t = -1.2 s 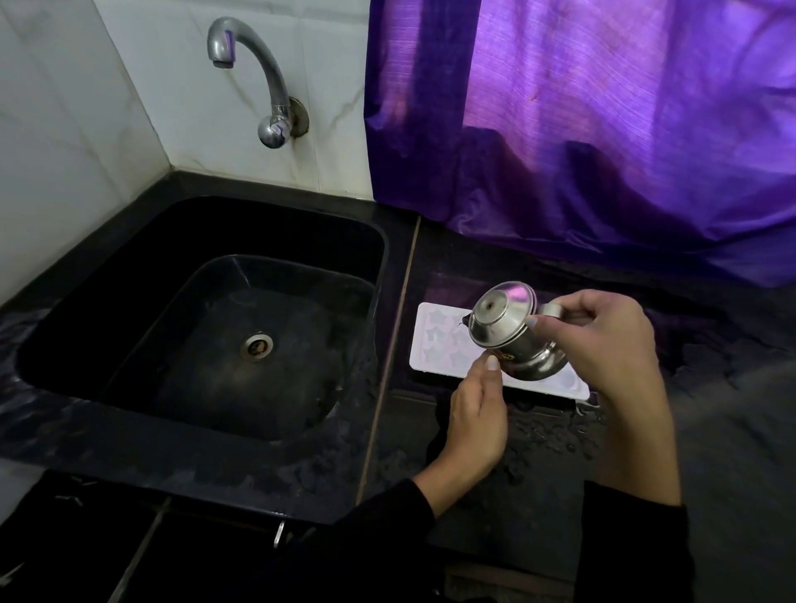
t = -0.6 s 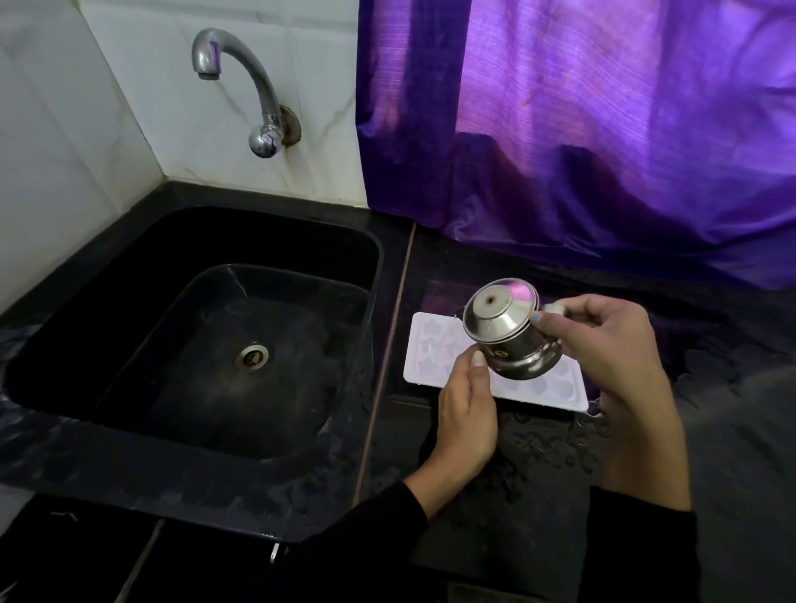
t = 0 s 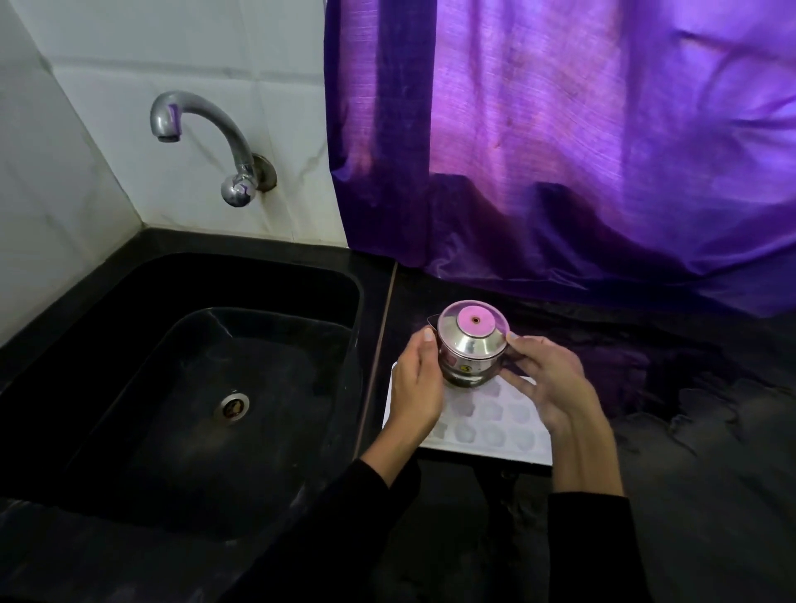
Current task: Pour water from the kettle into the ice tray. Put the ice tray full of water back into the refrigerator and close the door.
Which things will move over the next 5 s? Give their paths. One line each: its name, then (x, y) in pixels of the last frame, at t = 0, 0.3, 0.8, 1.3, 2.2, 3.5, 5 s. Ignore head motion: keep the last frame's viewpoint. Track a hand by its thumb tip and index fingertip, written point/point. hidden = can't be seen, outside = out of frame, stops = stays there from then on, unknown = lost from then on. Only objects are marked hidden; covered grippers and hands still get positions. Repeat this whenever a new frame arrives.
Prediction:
small steel kettle: (471, 344) (464, 317) (462, 299) (461, 301) (461, 301) hidden hidden
white ice tray: (479, 416) (479, 416) (479, 416) (479, 416) (449, 415) hidden hidden
left hand: (428, 331)/(451, 330) (428, 296)/(443, 298) (433, 277)/(433, 279) (422, 288)/(422, 294) (354, 409)/(361, 417) unknown
right hand: (505, 339)/(513, 346) (491, 310)/(498, 312) (482, 293)/(489, 291) (515, 305)/(524, 306) (531, 398)/(531, 401) unknown

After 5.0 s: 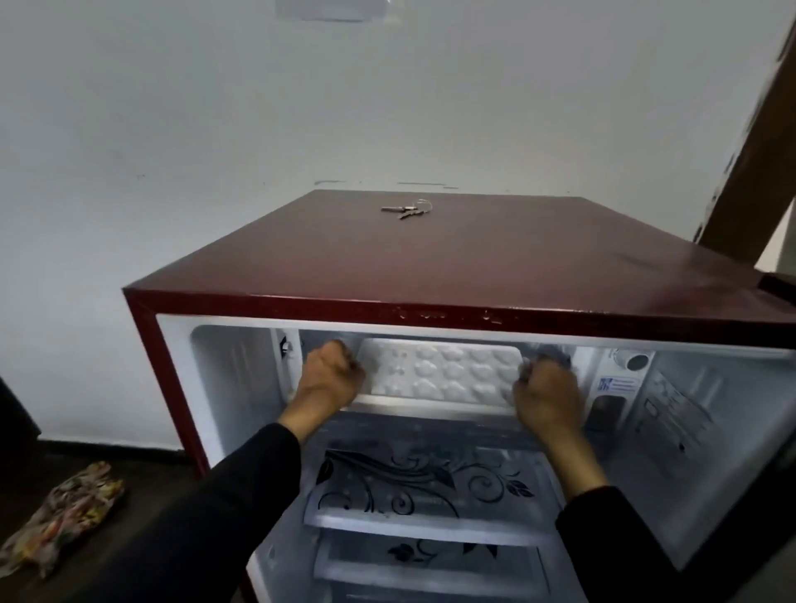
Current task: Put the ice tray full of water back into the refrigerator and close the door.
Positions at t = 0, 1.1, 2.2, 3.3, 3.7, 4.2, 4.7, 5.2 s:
white ice tray: (439, 372) (436, 351) (427, 366) (427, 366) (427, 366) (427, 366) (427, 366) hidden
left hand: (354, 361)/(354, 375) (375, 362)/(368, 352) unknown
right hand: (531, 374)/(529, 380) (499, 348)/(492, 378) unknown

